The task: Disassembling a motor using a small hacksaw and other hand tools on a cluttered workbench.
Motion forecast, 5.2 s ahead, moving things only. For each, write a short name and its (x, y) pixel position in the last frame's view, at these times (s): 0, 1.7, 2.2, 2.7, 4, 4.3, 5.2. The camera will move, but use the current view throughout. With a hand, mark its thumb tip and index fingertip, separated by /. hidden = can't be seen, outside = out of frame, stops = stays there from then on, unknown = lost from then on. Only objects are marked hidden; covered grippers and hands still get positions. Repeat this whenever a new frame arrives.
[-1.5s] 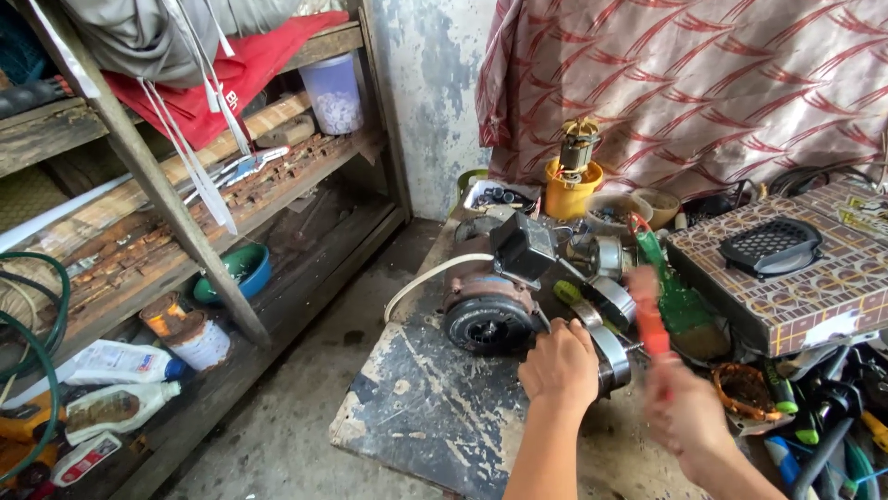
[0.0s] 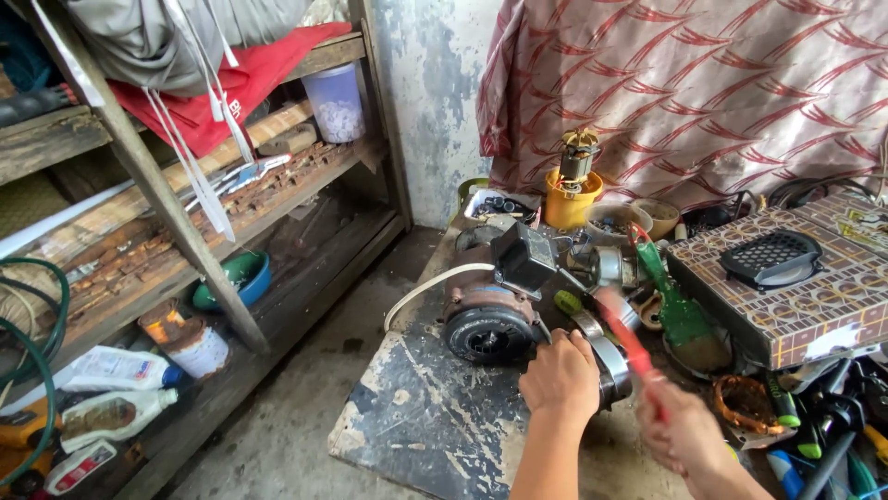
red toothbrush: (634, 350) hidden (624, 359) (635, 356) (661, 349) (630, 361) (658, 344)

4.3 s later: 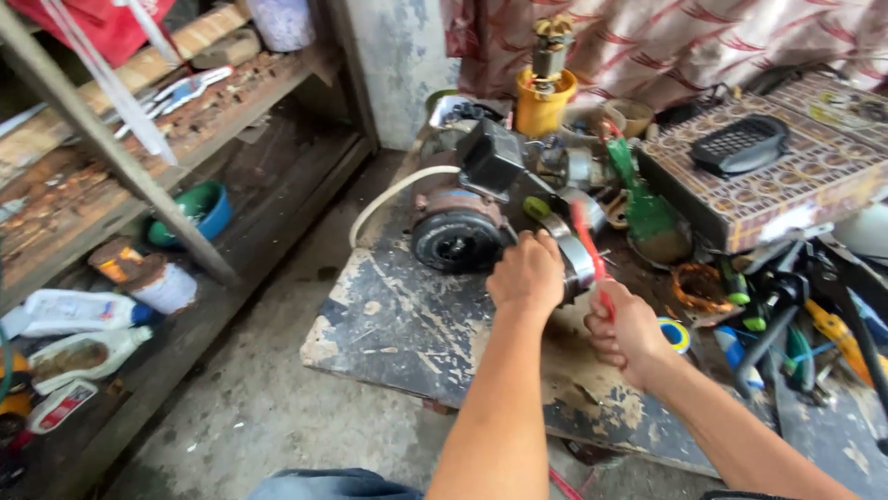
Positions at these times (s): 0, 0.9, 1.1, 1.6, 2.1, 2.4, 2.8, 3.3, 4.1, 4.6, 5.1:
red toothbrush: (594, 258) (621, 240) (632, 238) (629, 244) (616, 248) (603, 244) (616, 246) (607, 247) (592, 259) (589, 259) (599, 259)
right hand: (600, 280)/(603, 314) (610, 273)/(601, 305) (630, 269)/(616, 298) (621, 276)/(609, 300) (610, 279)/(606, 312) (609, 277)/(610, 307) (608, 284)/(605, 311) (609, 277)/(613, 312) (606, 282)/(609, 314) (606, 278)/(601, 306) (614, 278)/(615, 309)

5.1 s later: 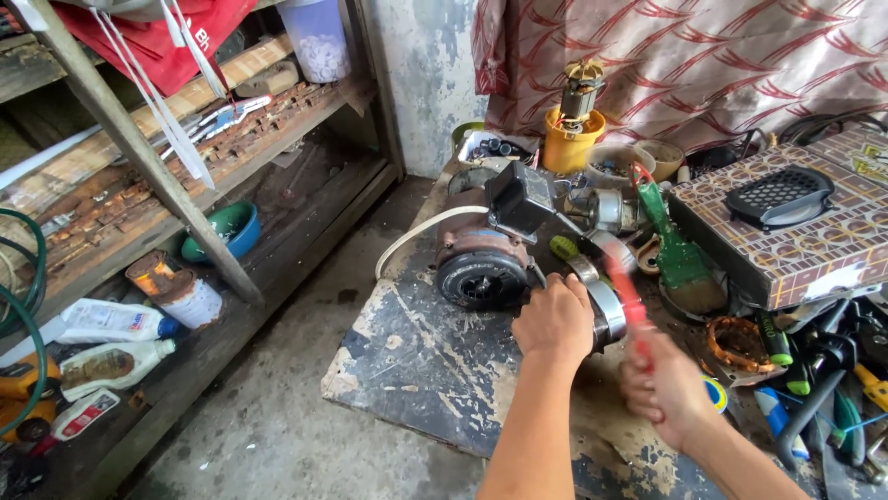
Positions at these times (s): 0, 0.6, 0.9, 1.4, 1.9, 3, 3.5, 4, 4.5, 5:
red toothbrush: (630, 304) (639, 299) (623, 306) (623, 304) (622, 304) (669, 297) (666, 303) (656, 298) (657, 295) (659, 283)
right hand: (646, 325)/(646, 358) (643, 325)/(649, 368) (639, 330)/(643, 363) (638, 335)/(639, 358) (637, 329)/(628, 349) (659, 330)/(649, 353) (652, 338)/(647, 358) (643, 328)/(641, 362) (642, 326)/(643, 359) (651, 332)/(643, 349)

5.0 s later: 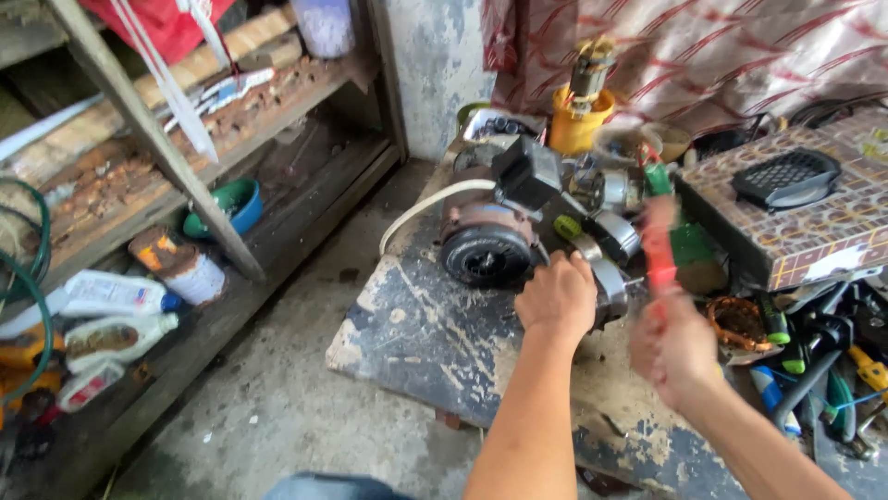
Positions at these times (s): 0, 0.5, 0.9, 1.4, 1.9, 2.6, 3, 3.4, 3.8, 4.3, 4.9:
red toothbrush: (660, 262) (638, 282) (661, 274) (660, 281) (661, 278) (649, 276) (631, 280) (646, 276) (642, 278) (627, 283) (659, 272)
right hand: (651, 311)/(642, 327) (646, 306)/(656, 346) (656, 299)/(659, 339) (649, 307)/(645, 335) (650, 308)/(643, 334) (649, 303)/(650, 336) (643, 305)/(646, 341) (649, 303)/(654, 341) (636, 301)/(642, 344) (639, 308)/(644, 343) (645, 308)/(643, 327)

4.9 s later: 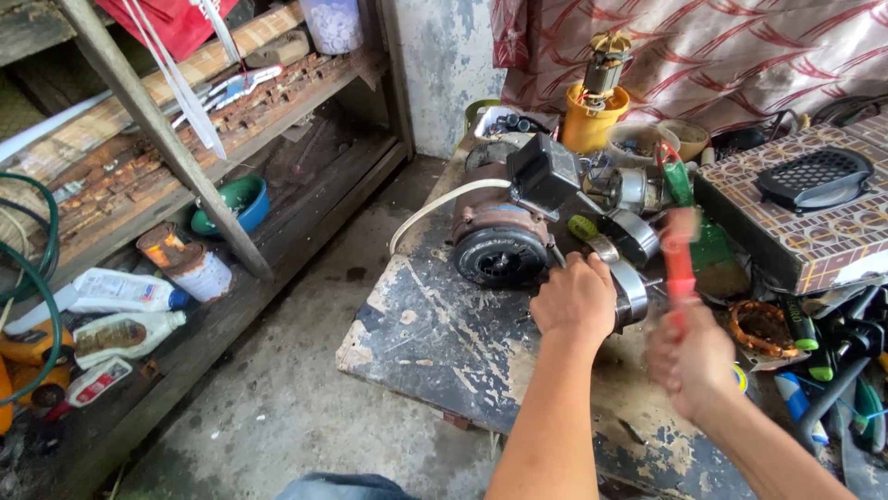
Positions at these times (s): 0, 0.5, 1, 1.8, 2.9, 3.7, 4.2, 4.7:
red toothbrush: (680, 272) (691, 274) (684, 276) (685, 277) (647, 281) stops

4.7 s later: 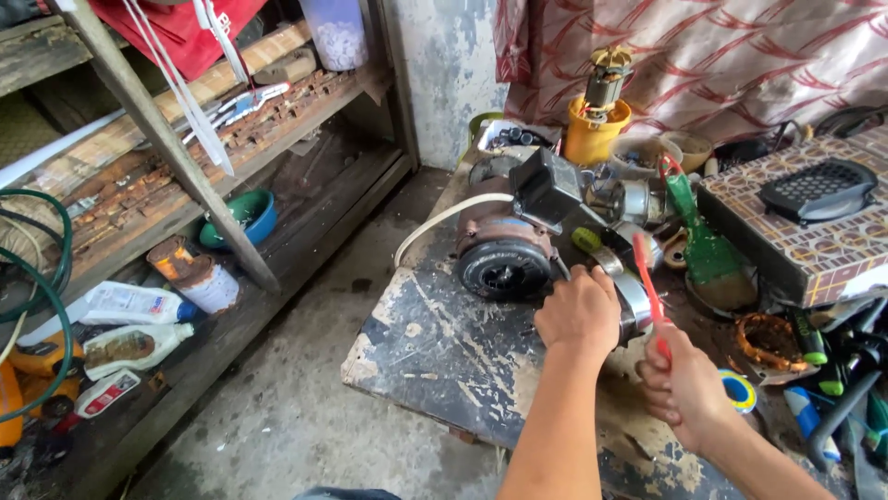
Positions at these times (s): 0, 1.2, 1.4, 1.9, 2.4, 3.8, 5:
red toothbrush: (651, 294) (673, 289) (694, 288) (695, 292) (696, 295) (653, 289) (636, 289)
right hand: (669, 321)/(668, 357) (663, 323)/(670, 362) (678, 321)/(679, 350) (683, 320)/(682, 356) (685, 323)/(684, 356) (670, 318)/(673, 356) (653, 315)/(656, 370)

